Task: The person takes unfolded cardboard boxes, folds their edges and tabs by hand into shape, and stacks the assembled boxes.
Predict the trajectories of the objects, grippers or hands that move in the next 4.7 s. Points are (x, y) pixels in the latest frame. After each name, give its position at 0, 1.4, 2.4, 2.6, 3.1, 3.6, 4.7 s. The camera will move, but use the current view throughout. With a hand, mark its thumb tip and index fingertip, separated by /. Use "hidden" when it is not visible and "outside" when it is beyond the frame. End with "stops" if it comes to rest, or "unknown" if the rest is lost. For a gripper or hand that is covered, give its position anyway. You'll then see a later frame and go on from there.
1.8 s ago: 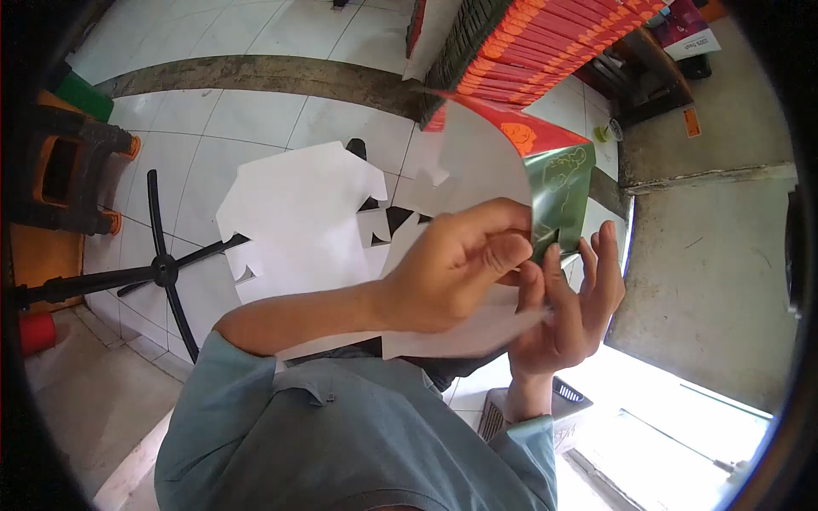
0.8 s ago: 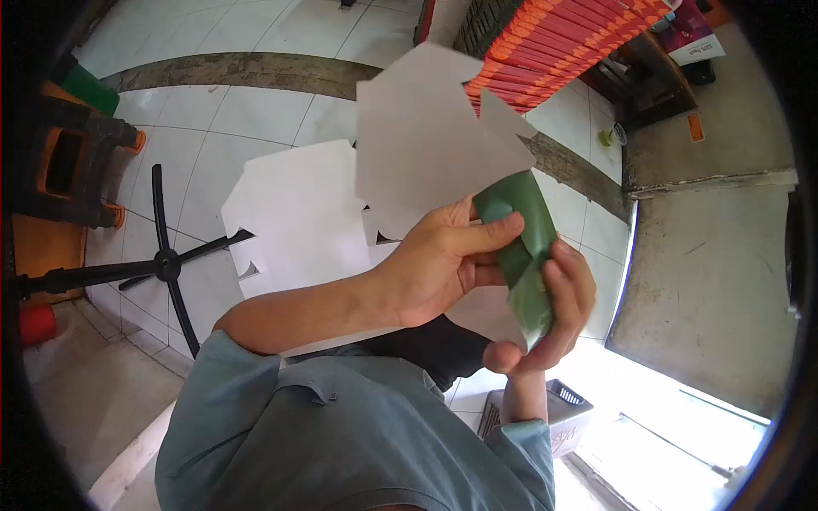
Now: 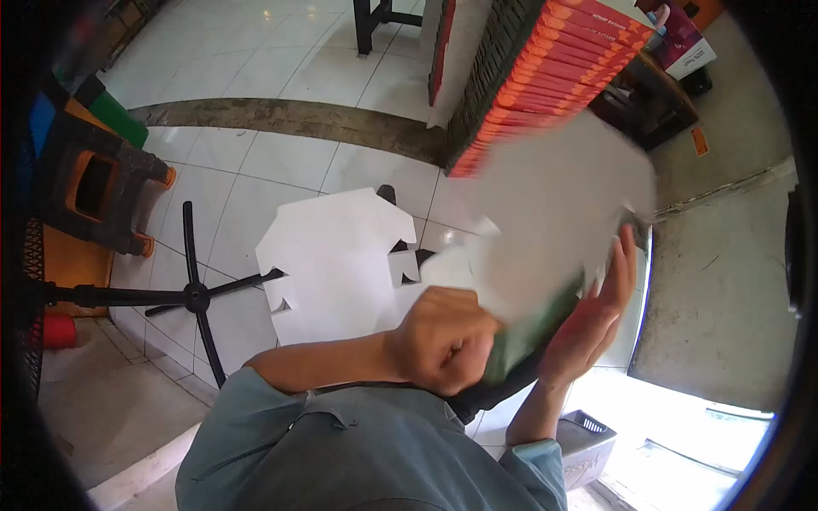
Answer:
red and green cardboard box: (550, 243) outside outside outside outside hidden hidden
red and green cardboard box: (339, 268) (339, 268) (339, 268) (339, 268) (339, 268) (345, 284) (488, 301)
right hand: (620, 316)/(611, 247) (703, 63)/(706, 44) outside outside (523, 8)/outside (364, 375)/(353, 354) (502, 380)/(514, 370)

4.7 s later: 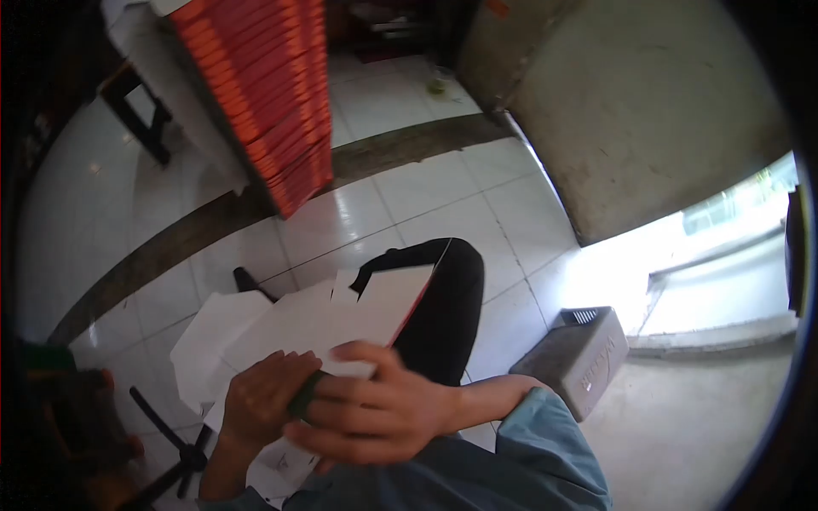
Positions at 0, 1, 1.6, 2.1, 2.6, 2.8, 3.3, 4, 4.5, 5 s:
red and green cardboard box: (320, 339) (336, 258) (345, 323) (335, 312) (344, 305) (349, 287) (361, 297) (298, 270) (310, 244) (346, 285)
left hand: (311, 397)/(312, 365) (296, 329)/(285, 286) (309, 299)/(321, 266) (313, 318)/(315, 287) (315, 320)/(319, 280) (324, 335)/(326, 287) (387, 390)/(399, 374) (313, 313)/(336, 296) (310, 350)/(318, 329) (296, 348)/(266, 284)
right hand: (318, 435)/(313, 425) (341, 388)/(315, 361) (352, 400)/(374, 361) (352, 380)/(352, 347) (359, 375)/(354, 349) (363, 346)/(360, 324) (377, 332)/(464, 216) (344, 402)/(344, 327) (383, 334)/(389, 247) (341, 319)/(336, 279)

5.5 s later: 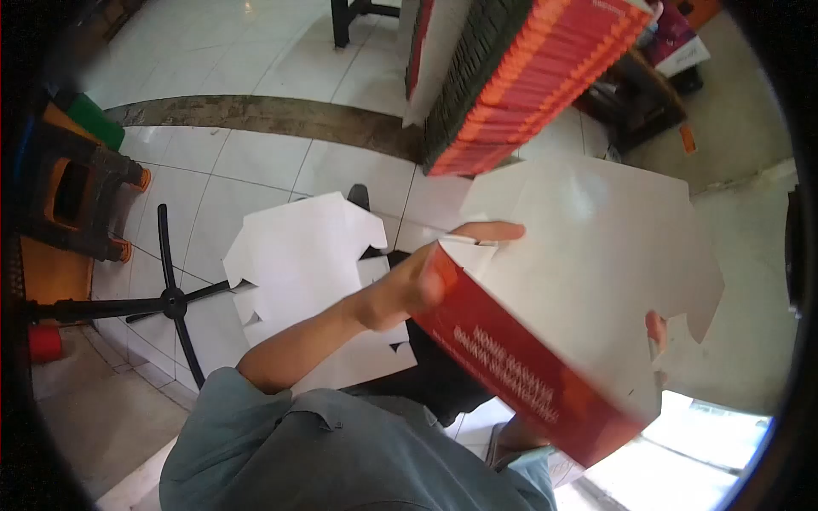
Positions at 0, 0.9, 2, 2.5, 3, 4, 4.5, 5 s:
red and green cardboard box: (569, 307) outside outside outside hidden hidden hidden hidden
red and green cardboard box: (309, 275) (309, 275) (309, 275) (309, 275) (309, 275) (383, 327) (471, 342) (473, 329)
left hand: (415, 263)/(503, 218) (543, 2)/outside outside outside (371, 103)/(373, 32) (341, 353)/(349, 320) (444, 364)/(469, 329) (481, 334)/(499, 307)
right hand: (652, 345)/(653, 312) outside/(646, 10) unknown

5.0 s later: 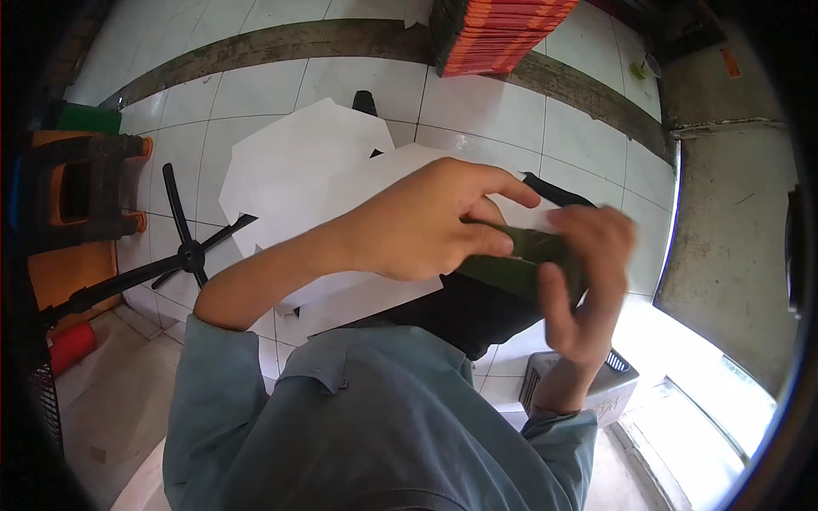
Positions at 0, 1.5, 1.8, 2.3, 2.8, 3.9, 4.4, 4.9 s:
red and green cardboard box: (492, 243) (534, 178) (562, 183) (470, 143) (463, 128) (528, 167) (680, 23) hidden
left hand: (505, 251)/(529, 212) (526, 245)/(561, 198) (482, 317)/(517, 294) (504, 174)/(534, 186) (522, 191)/(544, 194) (489, 261)/(549, 191) unknown
right hand: (552, 268)/(567, 220) (532, 268)/(565, 231) (640, 310)/(718, 216) (484, 298)/(606, 255) (547, 298)/(552, 221) (563, 259)/(539, 212) unknown

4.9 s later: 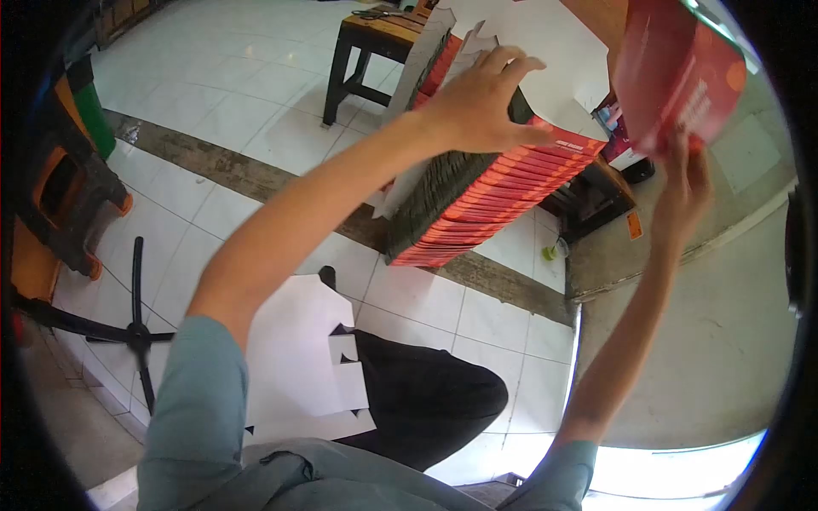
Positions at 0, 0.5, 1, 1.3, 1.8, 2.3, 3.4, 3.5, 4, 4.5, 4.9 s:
red and green cardboard box: (677, 70) (562, 77) (553, 75) (554, 81) (563, 100) (566, 92) stops
red and green cardboard box: (304, 358) (304, 358) (304, 358) (304, 358) (304, 358) (286, 366) (376, 407) (386, 410) (398, 405) (413, 384) (393, 380)
left hand: (553, 142)/(539, 63) (530, 146)/(518, 86) (524, 136)/(520, 98) (523, 119)/(534, 61) (525, 137)/(533, 69) (322, 381)/(321, 373) (330, 417)/(356, 384) (335, 409)/(355, 383) (383, 400)/(394, 365) (403, 360)/(413, 336) (408, 390)/(418, 371)
right hand: (677, 133)/(664, 133) (600, 108)/(600, 112) (537, 100)/(554, 103) (538, 101)/(552, 97) (377, 301)/(380, 280) (309, 444)/(304, 435) (374, 458)/(397, 442) (396, 455)/(426, 431) (420, 407)/(421, 380) (390, 437)/(415, 425) (412, 404)/(427, 390)

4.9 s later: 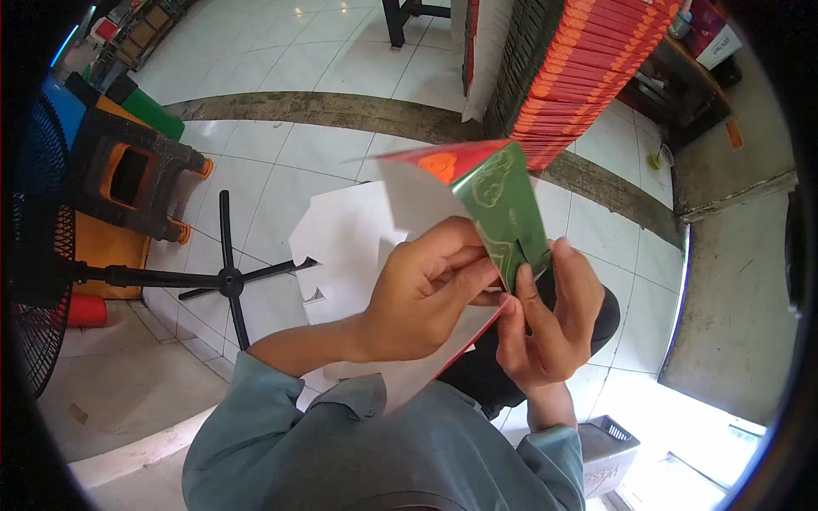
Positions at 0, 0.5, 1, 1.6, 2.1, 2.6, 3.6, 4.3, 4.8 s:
red and green cardboard box: (467, 236) (520, 229) (455, 213) (489, 164) (511, 228) (628, 211) hidden hidden hidden
left hand: (493, 263)/(508, 238) (462, 355)/(481, 328) (485, 245)/(510, 243) (479, 284)/(495, 263) (475, 276)/(512, 212) (438, 233)/(517, 134) outside outside (511, 8)/outside
right hand: (502, 293)/(520, 268) (595, 309)/(699, 231) (474, 349)/(522, 274) (589, 312)/(602, 226) (552, 267)/(535, 233) (769, 339)/(763, 260) unknown

